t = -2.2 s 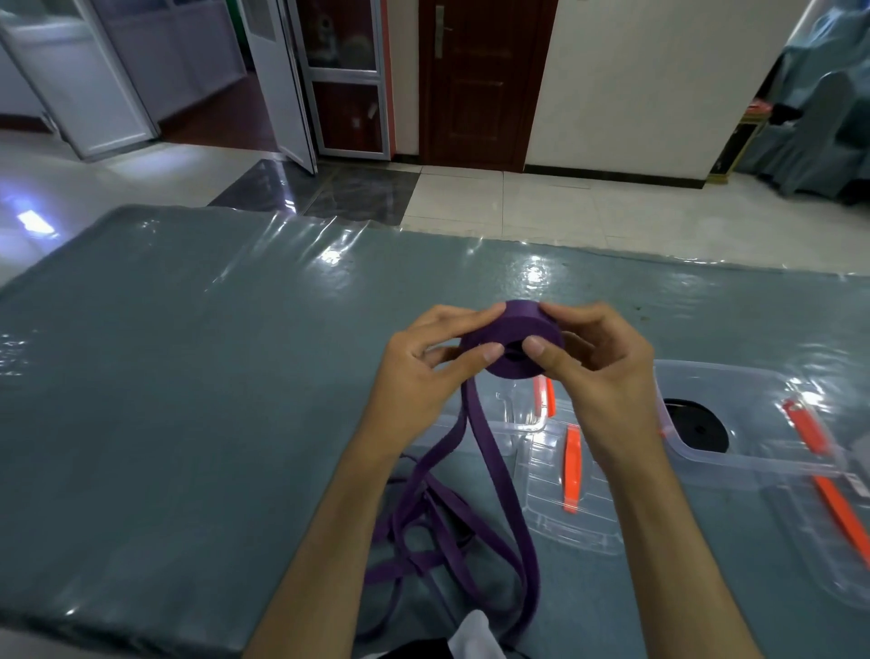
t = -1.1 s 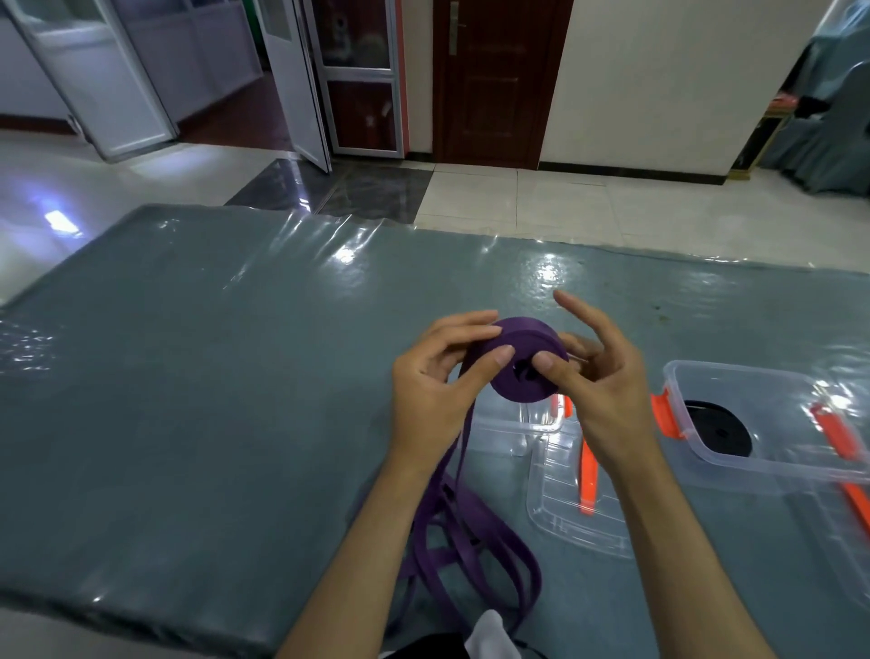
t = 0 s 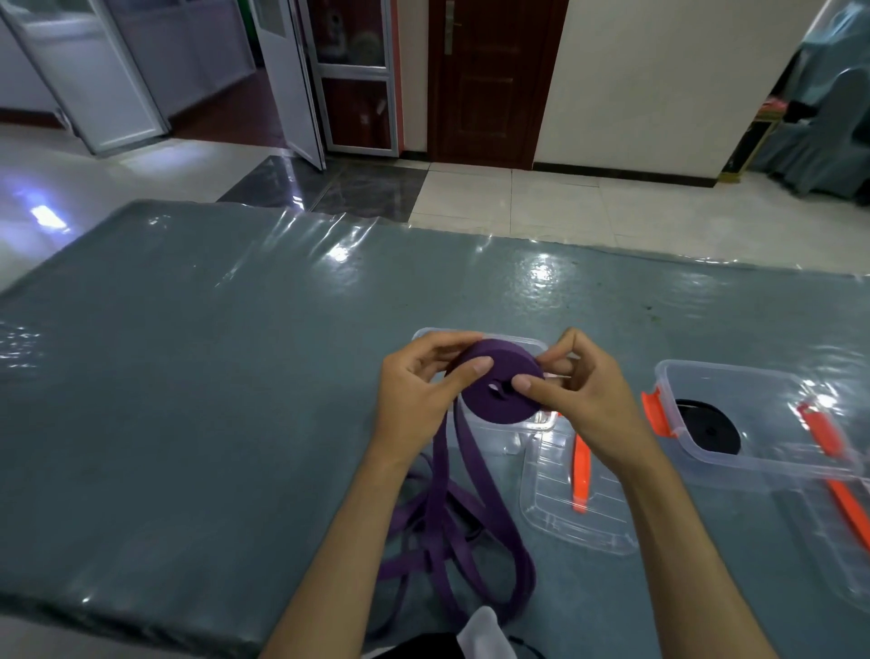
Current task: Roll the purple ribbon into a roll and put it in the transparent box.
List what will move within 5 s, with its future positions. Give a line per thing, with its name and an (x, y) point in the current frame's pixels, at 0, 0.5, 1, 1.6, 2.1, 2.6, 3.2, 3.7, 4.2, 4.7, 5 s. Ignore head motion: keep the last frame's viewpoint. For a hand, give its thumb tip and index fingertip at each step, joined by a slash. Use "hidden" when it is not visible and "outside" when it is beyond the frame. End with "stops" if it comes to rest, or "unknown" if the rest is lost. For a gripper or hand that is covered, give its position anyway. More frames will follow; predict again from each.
purple ribbon: (498, 382) (513, 371) (511, 367) (511, 385) (504, 419) (512, 442) (519, 439) (523, 407) stops
left hand: (485, 358)/(479, 331) (486, 361)/(482, 331) (483, 359)/(489, 320) (486, 369)/(480, 334) (478, 415)/(477, 370) (481, 426)/(482, 385) (502, 424)/(489, 373) (499, 401)/(494, 357) (515, 377)/(502, 341) (527, 397)/(516, 360) (514, 399)/(501, 368)
right hand: (516, 376)/(540, 362) (526, 371)/(531, 322) (522, 363)/(537, 335) (515, 381)/(535, 329) (517, 420)/(532, 374) (520, 442)/(546, 409) (531, 440)/(548, 361) (533, 408)/(542, 355) (534, 403)/(556, 373) (538, 395)/(549, 368) (533, 403)/(529, 360)

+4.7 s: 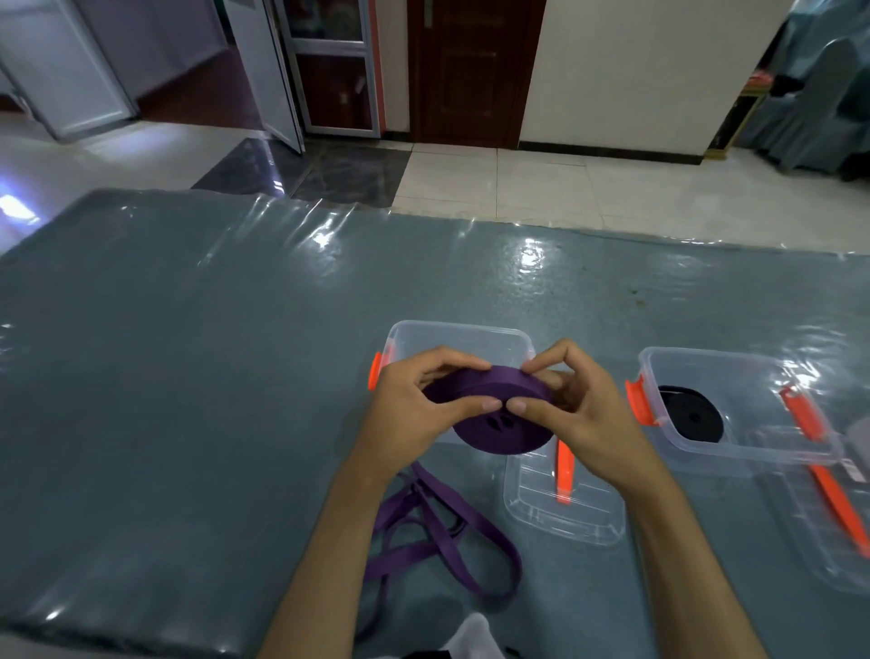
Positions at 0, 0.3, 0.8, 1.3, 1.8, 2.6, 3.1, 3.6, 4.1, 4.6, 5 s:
purple ribbon: (498, 410) (491, 408) (493, 408) (518, 397) (513, 397) (472, 430) (476, 416) (480, 402) (495, 404) (499, 395) (503, 385)
left hand: (499, 401)/(487, 361) (486, 403)/(472, 369) (445, 402)/(438, 366) (387, 390)/(382, 380) (374, 380)/(384, 373) (454, 407)/(454, 372) (436, 392)/(449, 354) (448, 379)/(449, 341) (449, 378)/(450, 365) (453, 392)/(444, 383) (459, 381)/(432, 377)
right hand: (511, 398)/(523, 368) (506, 406)/(501, 361) (501, 417)/(499, 365) (529, 409)/(532, 355) (524, 405)/(526, 356) (495, 398)/(472, 361) (492, 411)/(498, 362) (493, 394)/(507, 349) (494, 404)/(511, 340) (500, 393)/(526, 336) (503, 380)/(535, 334)

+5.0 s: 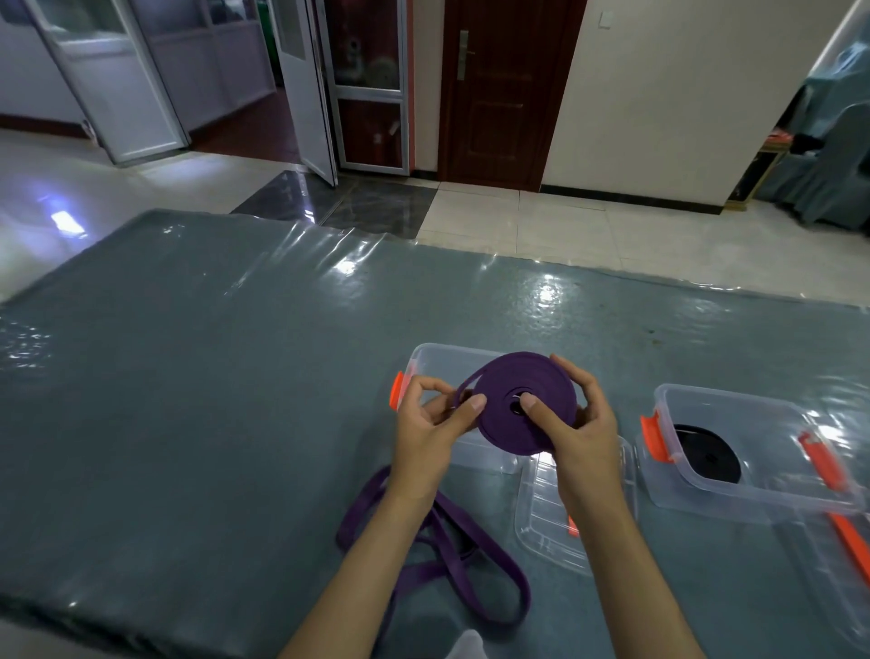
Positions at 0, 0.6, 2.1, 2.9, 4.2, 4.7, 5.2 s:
purple ribbon: (522, 402) (521, 360) (480, 372) (471, 409) stops
purple ribbon: (446, 546) (446, 546) (446, 546) (425, 552) (418, 514) (437, 496) (422, 474)
left hand: (482, 397)/(456, 391) (480, 390)/(470, 372) (455, 413)/(454, 408) (383, 476)/(387, 473) (372, 482)/(367, 459) (462, 458)/(475, 437) (433, 427)/(450, 407)
right hand: (522, 398)/(554, 357) (516, 375)/(546, 345) (484, 414)/(486, 421) (507, 538)/(510, 499) (479, 481)/(474, 478) (483, 443)/(489, 430) (490, 423)/(489, 412)

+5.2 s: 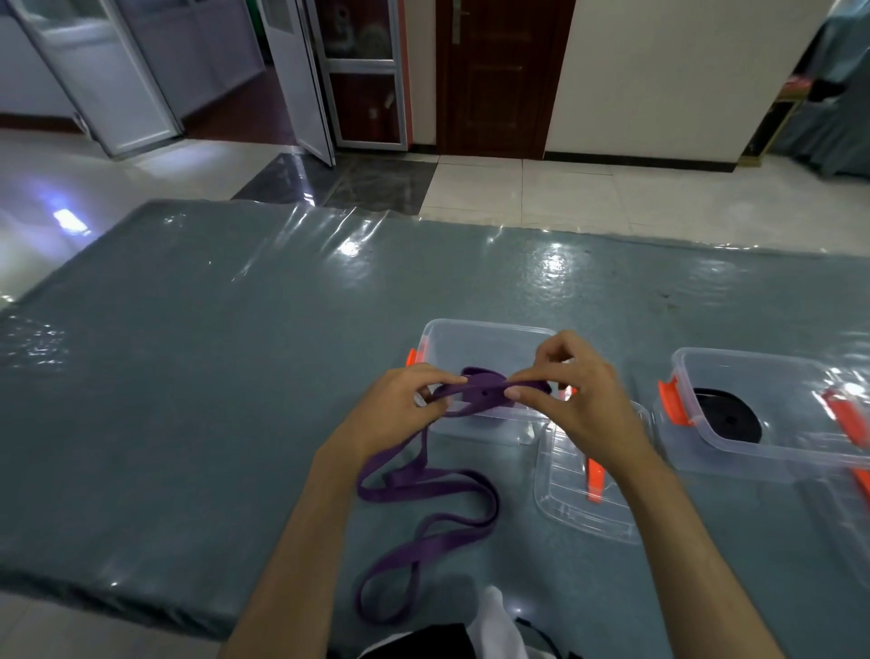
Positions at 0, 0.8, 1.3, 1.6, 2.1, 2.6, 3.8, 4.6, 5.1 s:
purple ribbon: (442, 448) (469, 418) (481, 411) (492, 386) (497, 373) (501, 365) (498, 357) (509, 341) (500, 354)
left hand: (450, 401)/(467, 381) (498, 420)/(494, 365) (501, 397)/(510, 370) (507, 398)/(495, 368) (497, 382)/(490, 352) (503, 374)/(502, 353) (498, 356)/(494, 308) (508, 347)/(496, 314) (499, 354)/(473, 324)
right hand: (509, 394)/(508, 383) (504, 387)/(501, 366) (499, 378)/(506, 363) (516, 362)/(522, 355) (514, 358)/(527, 368) (518, 363)/(502, 363) (524, 358)/(526, 346) (522, 344)/(531, 322) (524, 353)/(529, 343)

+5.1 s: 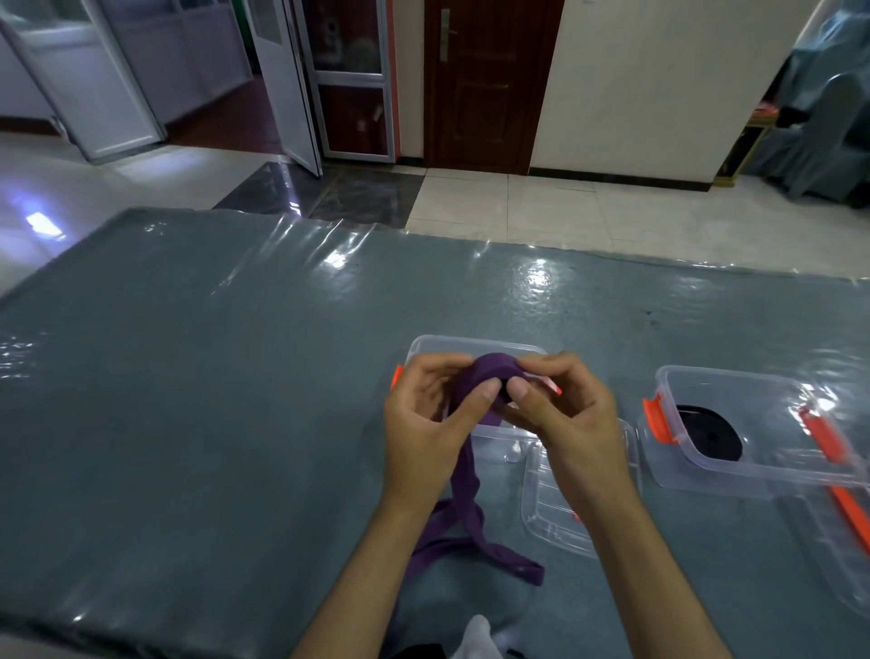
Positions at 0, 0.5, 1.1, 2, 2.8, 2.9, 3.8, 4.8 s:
purple ribbon: (489, 378) (483, 376) (494, 376) (491, 372) (491, 376) (490, 375) (495, 356) (505, 366)
left hand: (489, 379)/(463, 349) (490, 383)/(477, 341) (490, 372)/(482, 346) (483, 375)/(470, 335) (477, 367)/(470, 335) (473, 358)/(466, 337) (471, 356)/(467, 317) (488, 369)/(475, 337)
right hand: (514, 380)/(519, 368) (505, 386)/(514, 385) (505, 379)/(519, 352) (512, 374)/(521, 359) (509, 381)/(527, 374) (504, 381)/(523, 370) (515, 361)/(526, 331) (518, 362)/(534, 315)

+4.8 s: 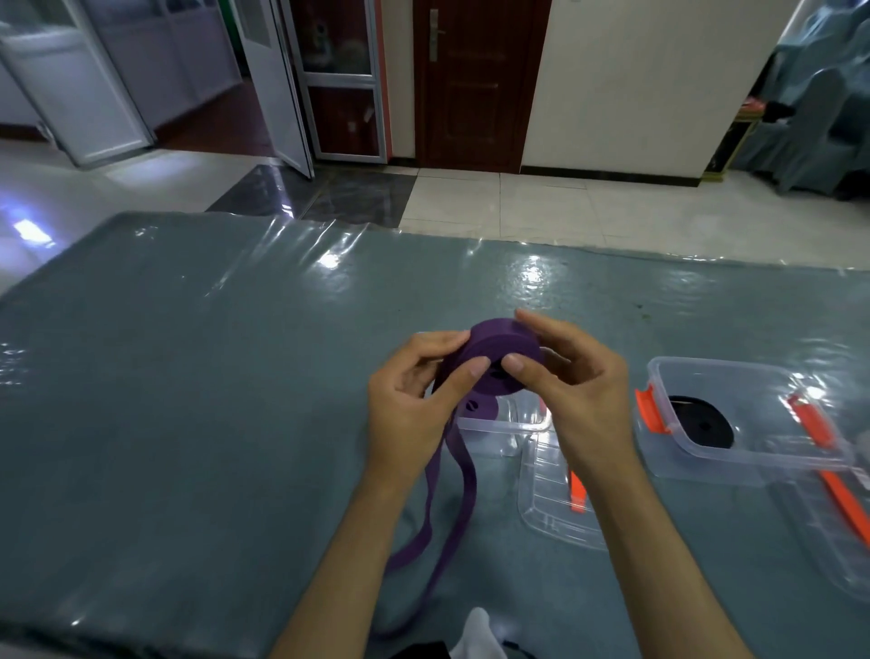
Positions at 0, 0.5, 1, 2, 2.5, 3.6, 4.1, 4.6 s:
purple ribbon: (496, 356) (480, 360) (476, 367) (498, 326) (504, 298) (501, 326) (481, 353) (491, 347)
left hand: (479, 359)/(466, 328) (459, 347)/(457, 321) (462, 352)/(453, 318) (473, 310)/(467, 269) (474, 289)/(471, 250) (470, 330)/(467, 281) (466, 317)/(454, 296) (462, 330)/(457, 305)
right hand: (508, 351)/(524, 305) (503, 355)/(510, 323) (503, 358)/(519, 341) (522, 311)/(540, 253) (534, 282)/(537, 238) (513, 329)/(536, 287) (509, 347)/(527, 319) (507, 349)/(526, 303)

